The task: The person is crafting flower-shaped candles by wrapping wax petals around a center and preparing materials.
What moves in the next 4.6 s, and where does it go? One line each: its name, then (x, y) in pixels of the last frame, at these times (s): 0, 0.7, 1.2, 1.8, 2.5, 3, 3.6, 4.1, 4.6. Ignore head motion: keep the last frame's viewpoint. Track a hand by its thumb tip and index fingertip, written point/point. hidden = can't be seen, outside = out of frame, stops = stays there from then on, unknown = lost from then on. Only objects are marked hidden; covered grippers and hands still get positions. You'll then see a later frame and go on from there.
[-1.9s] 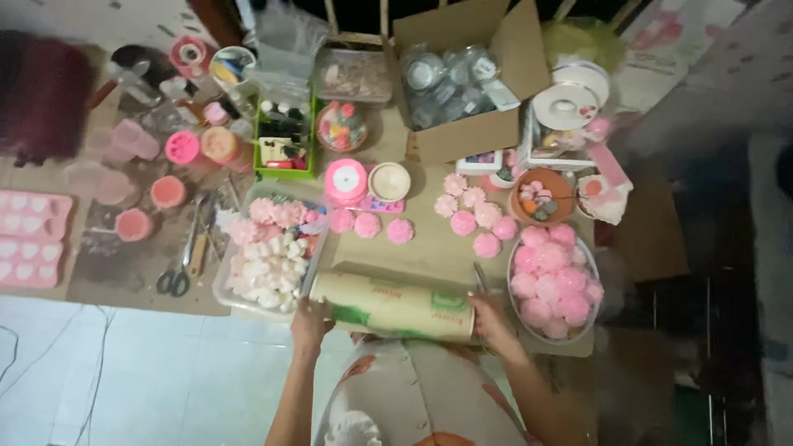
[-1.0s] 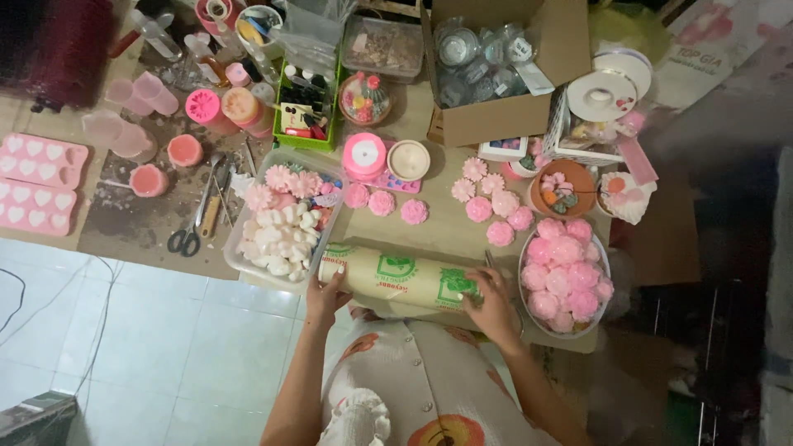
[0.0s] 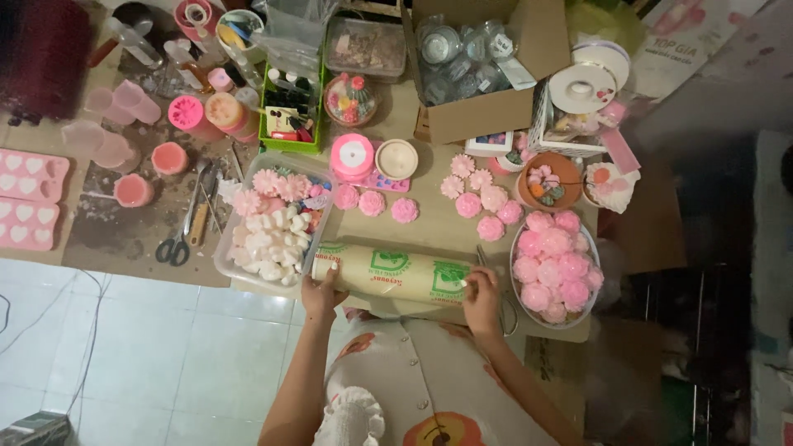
left hand: (335, 265)/(327, 264) (332, 263)/(319, 280) (338, 280)/(322, 276) (339, 278)/(325, 279) (334, 283)/(325, 299) (450, 288)/(453, 265) (453, 291)/(455, 285) (454, 295)/(456, 290) (451, 301)/(453, 292)
right hand: (466, 283)/(469, 278) (479, 261)/(475, 262) (464, 269)/(465, 269) (460, 267)/(461, 262) (454, 258)/(452, 253) (452, 274)/(454, 268) (398, 222)/(407, 194) (395, 211)/(400, 187) (382, 227)/(378, 197)

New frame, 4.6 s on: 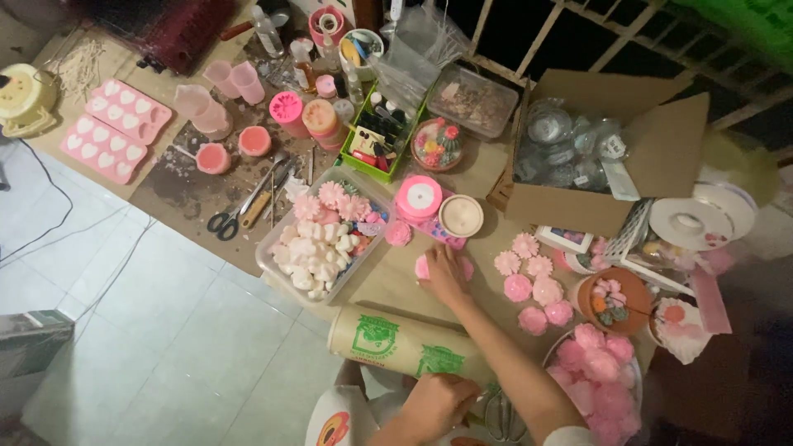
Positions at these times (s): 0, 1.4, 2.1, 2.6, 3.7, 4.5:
pink wax flower candle: (425, 266) (506, 314) (462, 327) (468, 338) (472, 335) (461, 329)
left hand: (470, 403)/(475, 394) (483, 335)/(489, 331) (487, 325)/(489, 324) (482, 310)/(482, 307) (468, 358)/(490, 336) (467, 328)/(471, 322)
right hand: (421, 284)/(427, 252) (512, 318)/(512, 297) (491, 322)/(472, 312) (467, 351)/(504, 310) (476, 341)/(474, 332) (499, 424)/(517, 412)

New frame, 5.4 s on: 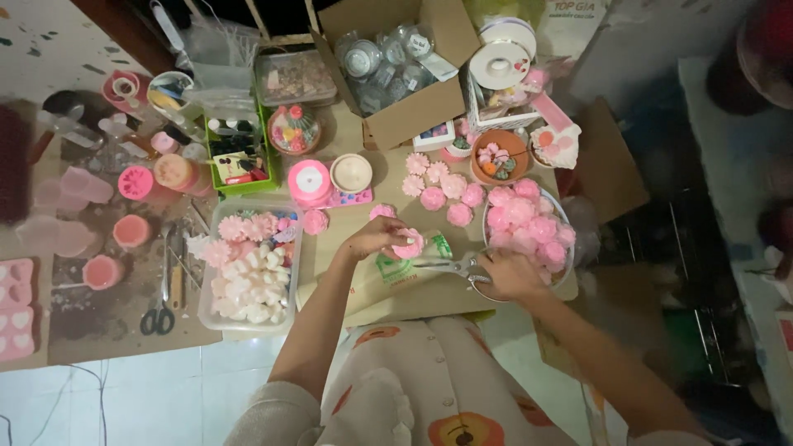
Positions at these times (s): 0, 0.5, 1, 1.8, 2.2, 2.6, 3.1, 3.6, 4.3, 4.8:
pink wax flower candle: (406, 243) (406, 239) (399, 233) (414, 169) (442, 179) (464, 189) (467, 205) (485, 220) (494, 290) (472, 253)
silver metal scissors: (458, 266) (438, 273) (402, 276) (481, 282) (483, 272) (557, 361) stops
left hand: (407, 242)/(411, 234) (407, 237)/(407, 232) (397, 229)/(400, 220) (394, 162)/(410, 159) (416, 173)/(433, 170) (437, 184)/(451, 182) (440, 192)/(465, 193) (460, 213)/(481, 215) (474, 255)/(505, 281) (450, 235)/(478, 228)
right hand: (478, 286)/(482, 259) (458, 292)/(466, 264) (424, 297)/(434, 265) (479, 293)/(492, 292) (481, 289)/(492, 276) (508, 221)/(484, 224) (494, 235)/(492, 236) (490, 230)/(490, 191) (503, 267)/(514, 255) (509, 276)/(519, 267)

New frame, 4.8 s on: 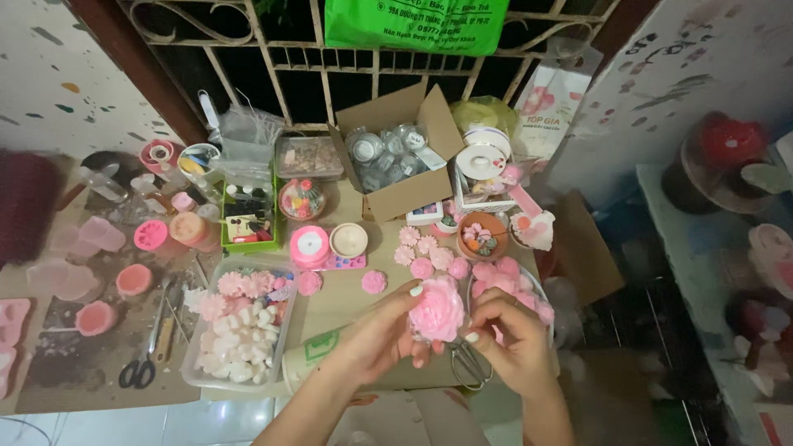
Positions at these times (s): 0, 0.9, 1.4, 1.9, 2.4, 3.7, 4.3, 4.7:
pink wax flower candle: (436, 311) (431, 352) (423, 326) (417, 328) (433, 317) (407, 266) stops
left hand: (416, 293)/(443, 290) (433, 324)/(448, 334) (416, 302)/(418, 312) (410, 303)/(412, 315) (427, 297)/(429, 301) (370, 231)/(401, 248) (377, 239)/(407, 250) (380, 241)/(405, 252)
right hand: (468, 334)/(477, 327) (454, 330)/(467, 326) (445, 356)/(457, 335) (457, 327)/(458, 329) (435, 305)/(439, 294) (423, 296)/(437, 269) (429, 276)/(441, 271) (425, 267)/(432, 264)

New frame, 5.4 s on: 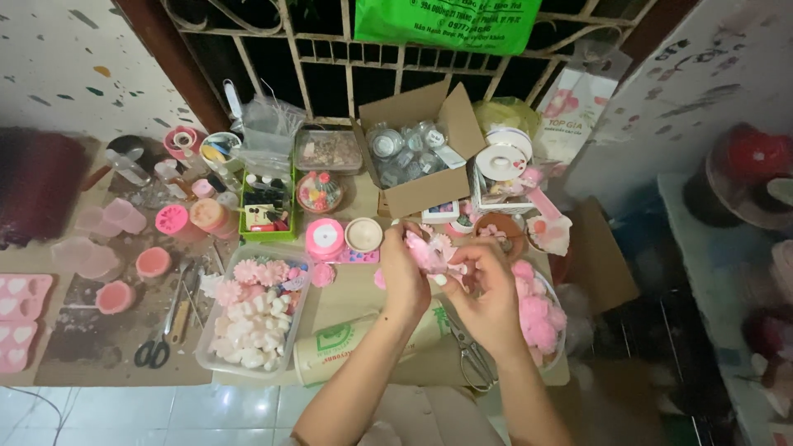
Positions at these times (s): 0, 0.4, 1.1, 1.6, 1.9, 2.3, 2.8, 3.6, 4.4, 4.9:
pink wax flower candle: (424, 254) (425, 252) (433, 255) (444, 265) (439, 274) (435, 264) (435, 271) (431, 267) (427, 264) (424, 252)
left hand: (399, 227)/(415, 236) (397, 227)/(416, 238) (407, 227)/(423, 239) (435, 238)/(439, 243) (437, 242)/(442, 247) (414, 227)/(431, 239) (426, 258)/(436, 256) (384, 311)/(399, 305) (274, 387)/(271, 383) (307, 374)/(302, 366)
right hand: (448, 277)/(459, 259) (440, 280)/(450, 273) (473, 264)/(480, 260) (457, 256)/(461, 255) (448, 266)/(450, 262) (441, 289)/(447, 258) (443, 283)/(462, 251) (425, 290)/(435, 265) (435, 284)/(440, 285) (440, 335)/(444, 332)

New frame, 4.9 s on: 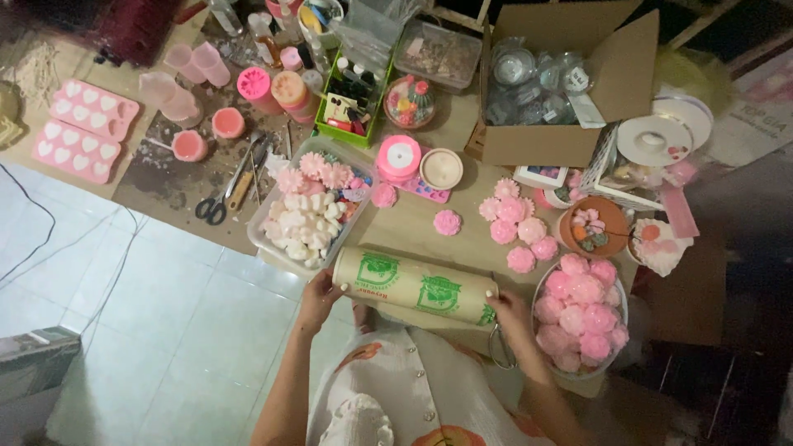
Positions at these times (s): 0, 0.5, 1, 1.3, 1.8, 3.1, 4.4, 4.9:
left hand: (347, 285)/(344, 276) (348, 289)/(345, 276) (381, 272)/(384, 243) (382, 258)/(385, 253) (371, 263)/(372, 257) (338, 311)/(338, 308) (338, 297)/(340, 294) (344, 280)/(349, 274)
right hand: (487, 298)/(491, 295) (429, 274)/(428, 268) (430, 257)/(429, 256) (436, 256)/(434, 255) (446, 254)/(445, 252) (451, 286)/(451, 277) (475, 248)/(472, 247) (481, 273)/(485, 274)

